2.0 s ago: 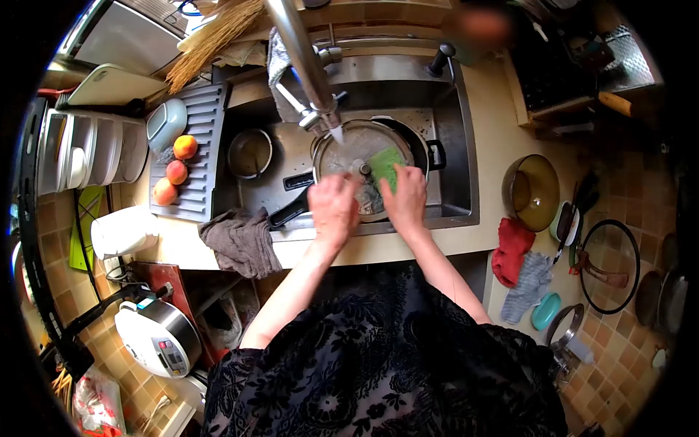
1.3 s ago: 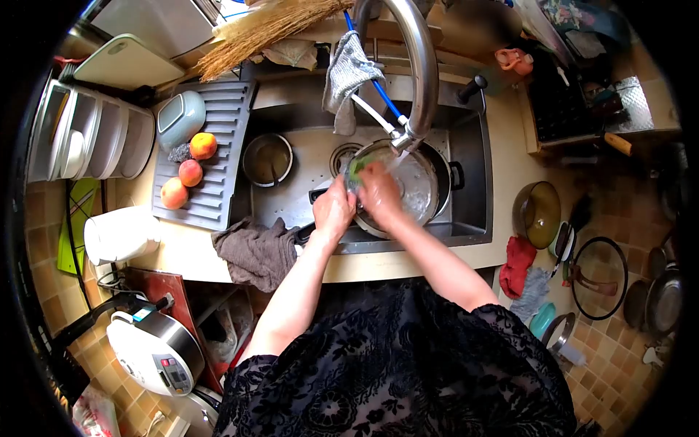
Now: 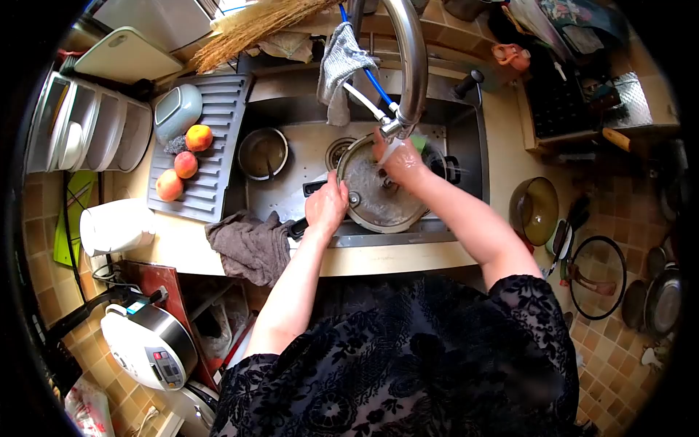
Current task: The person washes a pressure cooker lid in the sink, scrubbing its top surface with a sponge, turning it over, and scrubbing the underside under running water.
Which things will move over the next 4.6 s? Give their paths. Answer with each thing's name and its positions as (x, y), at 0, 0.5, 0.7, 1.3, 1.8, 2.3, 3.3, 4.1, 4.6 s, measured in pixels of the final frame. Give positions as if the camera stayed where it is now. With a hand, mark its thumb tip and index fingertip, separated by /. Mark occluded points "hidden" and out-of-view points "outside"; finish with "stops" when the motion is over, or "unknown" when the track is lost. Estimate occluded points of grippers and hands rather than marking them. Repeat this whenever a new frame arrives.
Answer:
green scouring sponge: (413, 144) (416, 192) (413, 177) (359, 159) (457, 186) (435, 146) (415, 178) stops
left hand: (343, 184)/(333, 175) (342, 183)/(333, 170) (343, 184)/(333, 168) (342, 185)/(332, 172) (369, 173)/(377, 151) (394, 161)/(400, 141) (338, 169)/(329, 172) (345, 168)/(335, 172) (343, 166)/(334, 170)
right hand: (387, 156)/(384, 151) (426, 200)/(427, 196) (425, 182)/(424, 177) (367, 155)/(369, 149) (462, 173)/(460, 173) (431, 152)/(437, 147) (419, 160)/(424, 158) (416, 151)/(421, 150) (415, 150)/(420, 148)

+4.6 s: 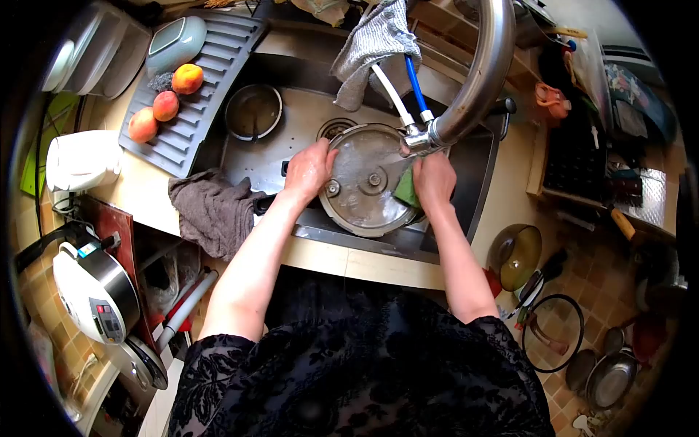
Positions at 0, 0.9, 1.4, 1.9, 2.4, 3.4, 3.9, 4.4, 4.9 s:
green scouring sponge: (408, 186) (412, 178) (400, 137) (407, 174) (357, 144) (348, 200) (404, 183) (382, 197) (373, 149)
right hand: (418, 158)/(424, 157) (417, 157)/(424, 154) (397, 144)/(397, 132) (415, 167)/(418, 153) (361, 154)/(355, 145) (351, 194)/(361, 190) (410, 163)/(410, 155) (394, 181)/(402, 175) (384, 147)/(380, 141)

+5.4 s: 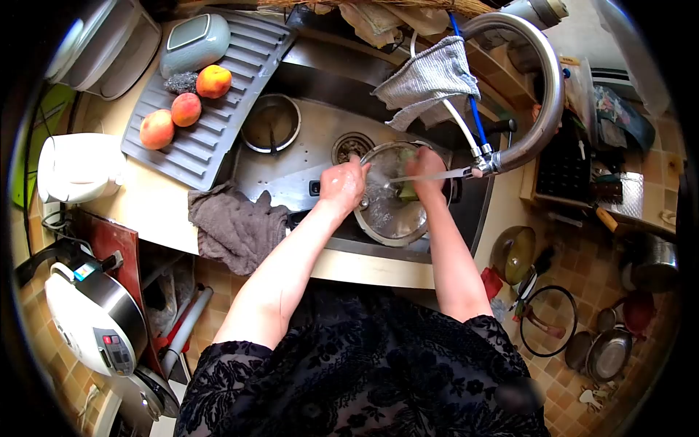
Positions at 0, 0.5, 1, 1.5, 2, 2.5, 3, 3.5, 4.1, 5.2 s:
green scouring sponge: (408, 182) (420, 187) (430, 192) (391, 242) (436, 210) (466, 222) (466, 219) (441, 210) (437, 207) (432, 212)
left hand: (367, 166)/(354, 170) (365, 167)/(352, 168) (366, 169)/(353, 170) (366, 168)/(353, 170) (366, 169)/(353, 169) (415, 209)/(426, 197) (436, 188)/(441, 177) (441, 182)/(441, 176) (429, 184)/(437, 170) (429, 183)/(432, 177)
right hand: (409, 160)/(417, 160) (374, 178)/(369, 172) (434, 185)/(433, 181) (394, 226)/(401, 227) (436, 195)/(438, 191) (483, 211)/(477, 204) (480, 197)/(463, 195) (450, 184)/(438, 185) (442, 181)/(433, 186) (434, 188)/(440, 185)

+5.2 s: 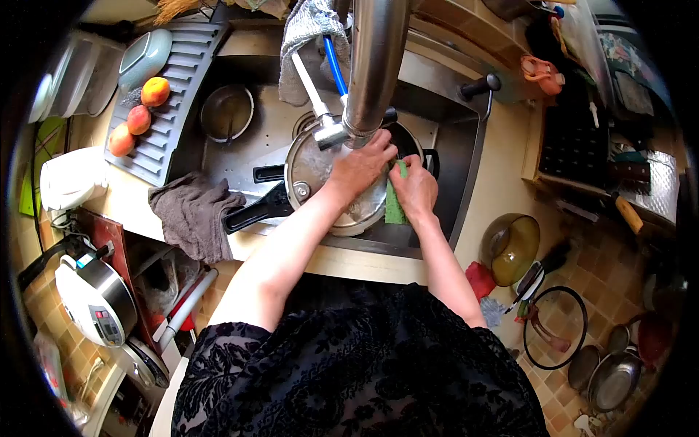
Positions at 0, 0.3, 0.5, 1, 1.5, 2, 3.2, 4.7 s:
green scouring sponge: (395, 194) (394, 194) (395, 194) (393, 187) (398, 197) (397, 197) (397, 210) (386, 163)
left hand: (385, 160)/(388, 152) (387, 159)/(387, 153) (388, 157)/(388, 151) (363, 175)/(373, 157) (367, 175)/(379, 158) (363, 175)/(373, 159) (368, 176)/(378, 149) (300, 176)/(275, 155)
right hand: (396, 166)/(406, 162) (396, 166)/(406, 162) (396, 166)/(407, 163) (392, 154)/(403, 152) (396, 159)/(407, 155) (396, 159)/(407, 156) (401, 179)/(399, 164) (389, 170)/(400, 142)

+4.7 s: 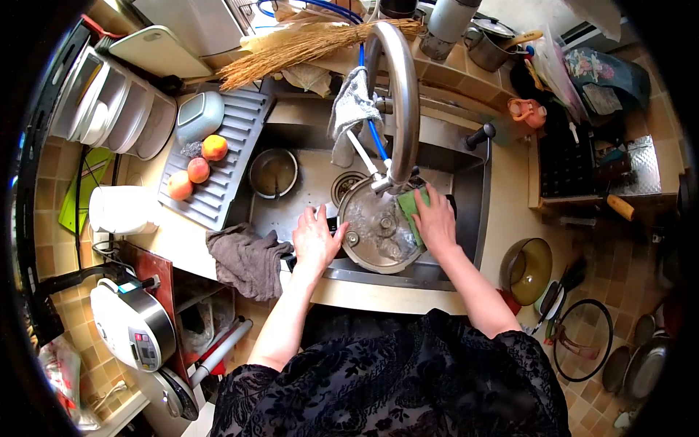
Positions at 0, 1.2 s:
green scouring sponge: (413, 211) (353, 203)
left hand: (345, 224)/(324, 207) (334, 257)/(324, 241)
right hand: (416, 217)/(422, 192) (357, 214)/(356, 206)

